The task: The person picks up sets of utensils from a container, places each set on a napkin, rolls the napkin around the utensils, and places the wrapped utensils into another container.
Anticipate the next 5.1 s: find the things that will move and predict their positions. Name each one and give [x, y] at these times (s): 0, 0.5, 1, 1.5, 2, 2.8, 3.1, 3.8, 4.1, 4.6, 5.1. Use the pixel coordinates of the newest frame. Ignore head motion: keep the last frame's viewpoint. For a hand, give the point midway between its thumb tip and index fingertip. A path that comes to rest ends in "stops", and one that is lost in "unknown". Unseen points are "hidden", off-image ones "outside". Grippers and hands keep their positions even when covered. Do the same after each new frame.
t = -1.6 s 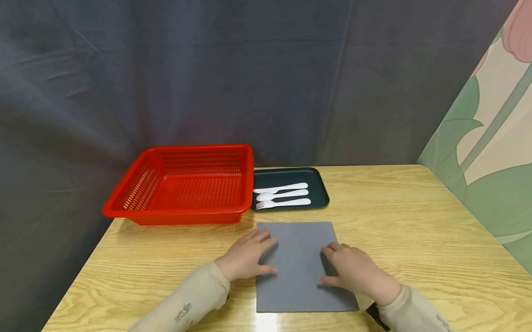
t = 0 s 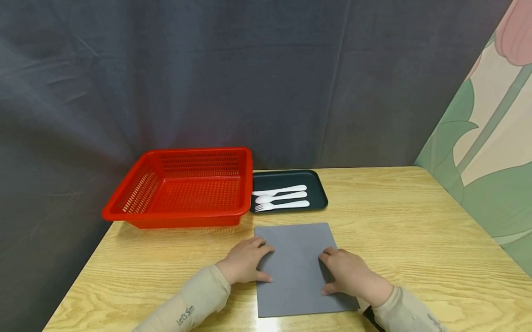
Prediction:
left hand: [279, 265] [279, 266] [278, 266] [277, 268] [276, 269] [275, 271] [275, 273] [275, 270] [274, 274] [272, 279] [274, 281]

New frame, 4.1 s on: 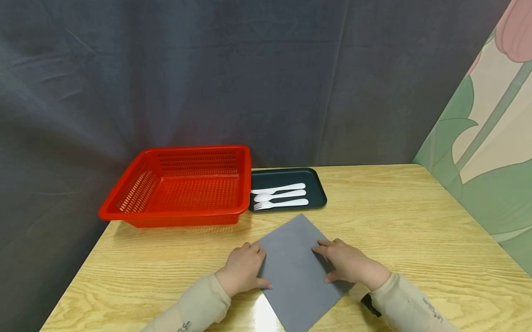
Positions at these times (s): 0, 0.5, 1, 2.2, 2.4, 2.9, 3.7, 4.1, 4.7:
left hand: [273, 273] [272, 278] [273, 279] [274, 285] [275, 286] [275, 287] [275, 287] [275, 286] [280, 280]

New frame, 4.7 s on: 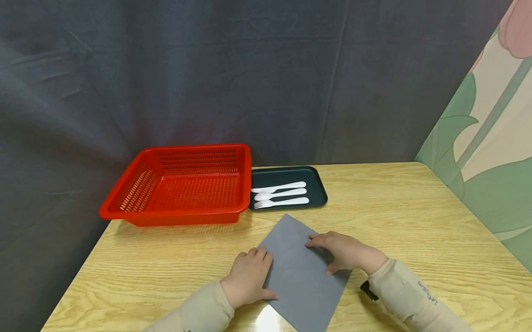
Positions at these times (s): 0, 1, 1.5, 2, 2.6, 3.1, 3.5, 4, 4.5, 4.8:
right hand: [323, 261] [323, 262] [324, 261] [322, 257] [321, 243] [322, 234] [323, 228] [323, 222] [322, 218] [321, 215]

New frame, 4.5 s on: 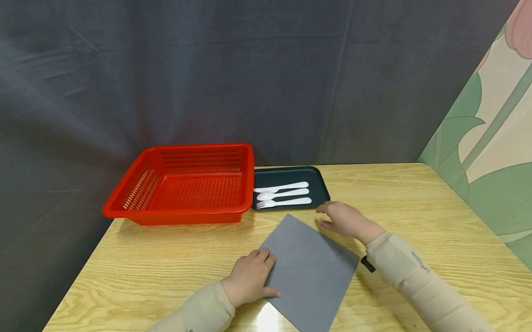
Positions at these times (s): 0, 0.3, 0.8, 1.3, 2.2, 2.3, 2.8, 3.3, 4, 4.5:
right hand: [325, 218] [324, 216] [323, 211] [321, 209] [316, 205] [315, 204] [312, 204] [313, 204] [309, 203] [308, 203]

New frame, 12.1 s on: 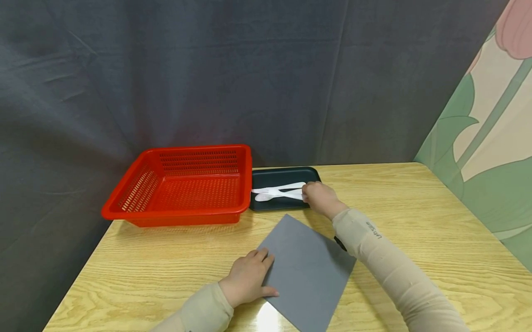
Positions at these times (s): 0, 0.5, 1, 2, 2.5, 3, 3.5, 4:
right hand: [312, 199] [312, 200] [313, 201] [314, 204] [316, 205] stops

